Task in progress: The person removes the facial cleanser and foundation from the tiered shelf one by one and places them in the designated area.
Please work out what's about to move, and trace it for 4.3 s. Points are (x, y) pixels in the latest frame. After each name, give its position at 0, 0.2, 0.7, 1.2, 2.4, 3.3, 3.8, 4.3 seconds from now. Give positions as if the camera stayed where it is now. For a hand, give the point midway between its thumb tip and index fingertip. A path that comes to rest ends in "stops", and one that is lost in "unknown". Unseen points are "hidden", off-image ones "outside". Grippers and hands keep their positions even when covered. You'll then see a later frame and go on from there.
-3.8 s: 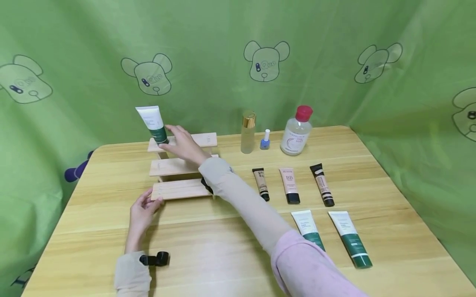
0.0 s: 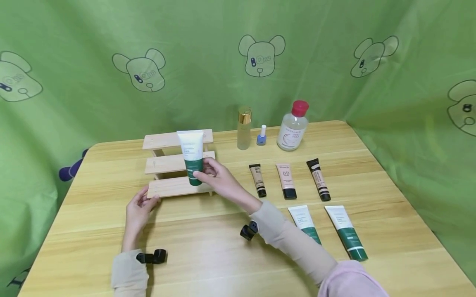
white and green facial cleanser tube: (193, 156) (199, 162) (221, 179) (242, 194) (268, 232) (269, 234) stops
right hand: (207, 168) (214, 173) (235, 190) (255, 206) (282, 242) (283, 244) (289, 240) (290, 239)

